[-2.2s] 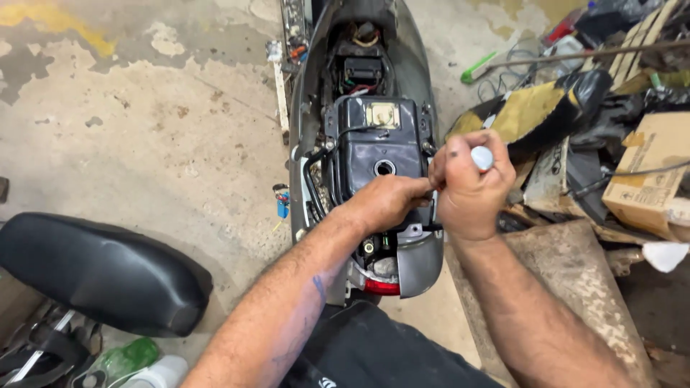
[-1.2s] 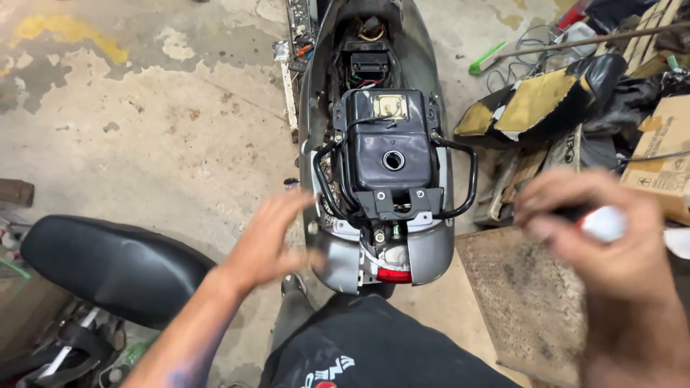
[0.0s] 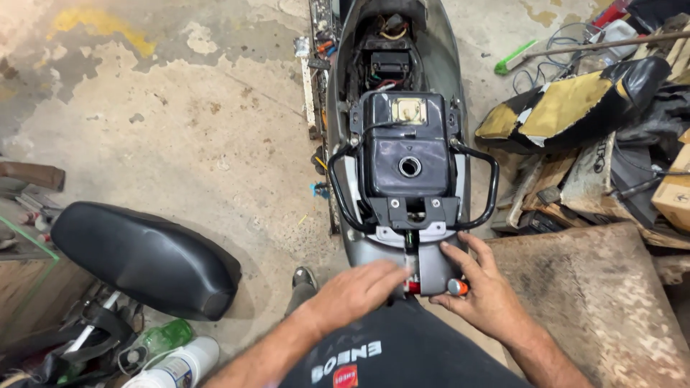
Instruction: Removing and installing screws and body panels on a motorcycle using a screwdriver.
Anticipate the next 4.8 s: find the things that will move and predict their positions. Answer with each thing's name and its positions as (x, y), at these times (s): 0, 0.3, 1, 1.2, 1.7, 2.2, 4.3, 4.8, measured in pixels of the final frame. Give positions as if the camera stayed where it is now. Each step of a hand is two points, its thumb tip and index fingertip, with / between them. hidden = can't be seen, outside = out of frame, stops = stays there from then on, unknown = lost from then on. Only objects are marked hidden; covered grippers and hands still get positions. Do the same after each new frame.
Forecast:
orange and black screwdriver: (458, 287) (458, 289) (454, 285) (454, 283) (450, 284) (423, 288) hidden hidden
gray left tail body panel: (377, 254) (380, 272) (400, 268) (401, 268) (402, 268) (393, 266) hidden hidden
gray right tail body panel: (436, 267) (435, 270) (430, 269) (430, 268) (430, 269) (416, 266) hidden hidden
left hand: (376, 283)/(394, 257) (364, 292)/(380, 253) (391, 302)/(400, 245) (396, 306)/(403, 245) (405, 303)/(406, 243) (392, 302)/(404, 240) (335, 181)/(336, 184) (334, 187)/(335, 189)
right hand: (435, 301)/(444, 245) (436, 302)/(445, 246) (431, 304)/(437, 239) (431, 304)/(437, 238) (429, 304)/(424, 247) (399, 297)/(409, 241) unknown

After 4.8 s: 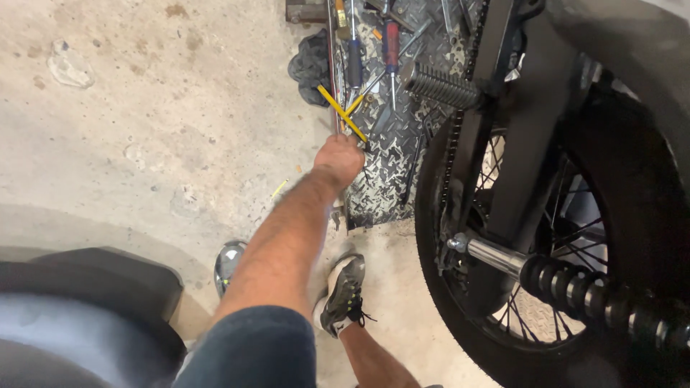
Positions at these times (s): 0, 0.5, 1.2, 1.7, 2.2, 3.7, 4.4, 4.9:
left hand: (352, 163)/(351, 163) (337, 167)/(330, 164) unknown
right hand: outside/(573, 371) outside unknown

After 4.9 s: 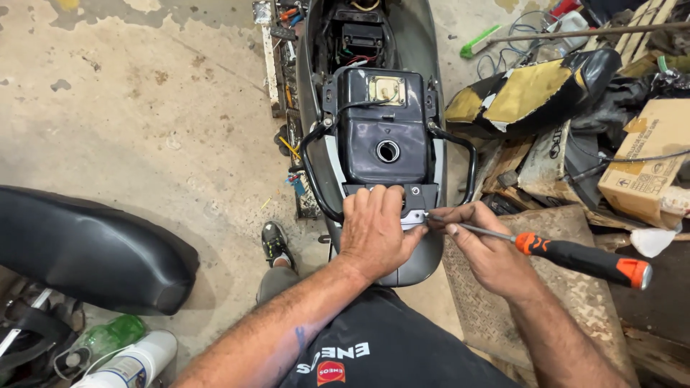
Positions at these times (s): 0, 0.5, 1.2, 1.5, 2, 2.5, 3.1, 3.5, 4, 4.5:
orange and black screwdriver: (530, 244) (519, 225) (507, 205) (504, 202) (502, 192) (502, 203) (490, 202) (493, 203) (504, 211) (504, 214)
small metal screw: (426, 214) (416, 216) (414, 216) (421, 214) (418, 215) (420, 216) (412, 218) (409, 217) (414, 217) (417, 216)
left hand: (420, 234)/(402, 195) (417, 233)/(402, 194) (416, 231)/(404, 196) (418, 230)/(406, 203) (420, 229)/(406, 217) (421, 228)/(408, 215) (422, 227)/(409, 212) (421, 229)/(408, 190) stops
right hand: (449, 224)/(443, 218) (438, 222)/(432, 219) (428, 216)/(425, 213) (429, 214)/(435, 210) (431, 212)/(427, 180) (430, 213)/(433, 201) (439, 216)/(428, 201) (438, 219)/(425, 202) (442, 218)/(431, 191) (434, 219)/(437, 210)

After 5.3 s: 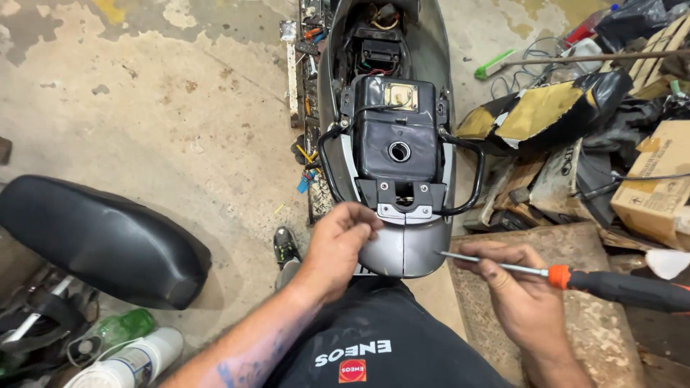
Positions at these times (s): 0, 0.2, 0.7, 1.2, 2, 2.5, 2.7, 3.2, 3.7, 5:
orange and black screwdriver: (563, 277) (552, 290) (543, 288) (513, 305) (521, 276) (524, 228) (495, 210) (467, 192) (453, 186) (447, 183)
gray left tail body panel: (386, 252) (386, 252) (386, 252) (386, 252) (386, 252) (385, 250) (384, 250) (379, 251) (382, 257) (369, 232)
small metal screw: hidden hidden (397, 246) (392, 244) (398, 256) (411, 212) (395, 207) (386, 208) (388, 207) (382, 207)
left hand: (367, 232)/(374, 219) (382, 233)/(382, 221) (393, 247)/(396, 239) (388, 245)/(385, 238) (397, 260)/(373, 244) (379, 277)/(383, 236) (381, 276)/(384, 237) (380, 275)/(382, 237) (385, 280)/(385, 242) (389, 279)/(401, 261)
right hand: (484, 266)/(488, 264) (474, 274)/(474, 268) (465, 269)/(466, 263) (440, 277)/(437, 271) (424, 266)/(422, 264) (433, 217)/(432, 212) (410, 209)/(412, 206) (390, 208)/(389, 203) (389, 209)/(394, 202) (391, 203)/(389, 192)

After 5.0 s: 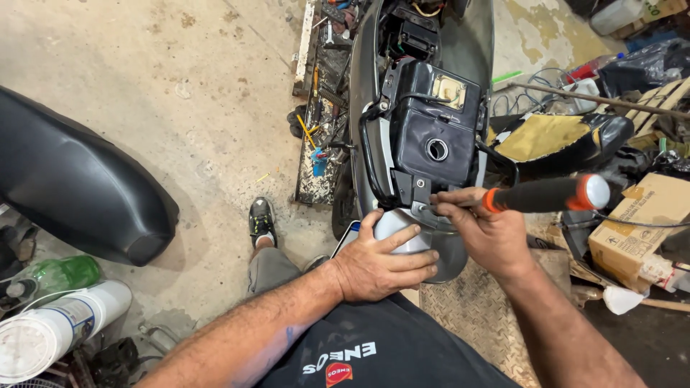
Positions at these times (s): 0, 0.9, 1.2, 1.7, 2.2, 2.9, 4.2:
orange and black screwdriver: (505, 199) (504, 193) (505, 194) (507, 187) (497, 197) outside (479, 359)
gray left tail body panel: (403, 232) (404, 229) (404, 229) (404, 229) (404, 229) (419, 245) (466, 243)
left hand: (419, 286)/(432, 269) (421, 285)/(432, 269) (421, 287)/(433, 269) (421, 288)/(432, 270) (422, 288)/(432, 270) (422, 289)/(434, 273) (467, 272)/(470, 232)
right hand: (435, 207)/(436, 195) (438, 204)/(428, 191) (429, 206)/(445, 202) (438, 198)/(448, 193) (428, 205)/(432, 197) (609, 272)/(630, 251) (474, 361)/(475, 339)

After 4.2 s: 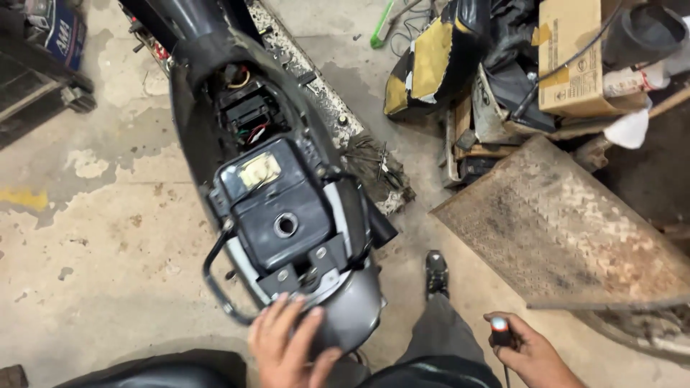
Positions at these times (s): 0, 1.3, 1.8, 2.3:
right hand: (496, 346)/(487, 320) (351, 130)/(349, 121) (350, 126)/(349, 121) (442, 163)/(442, 178)

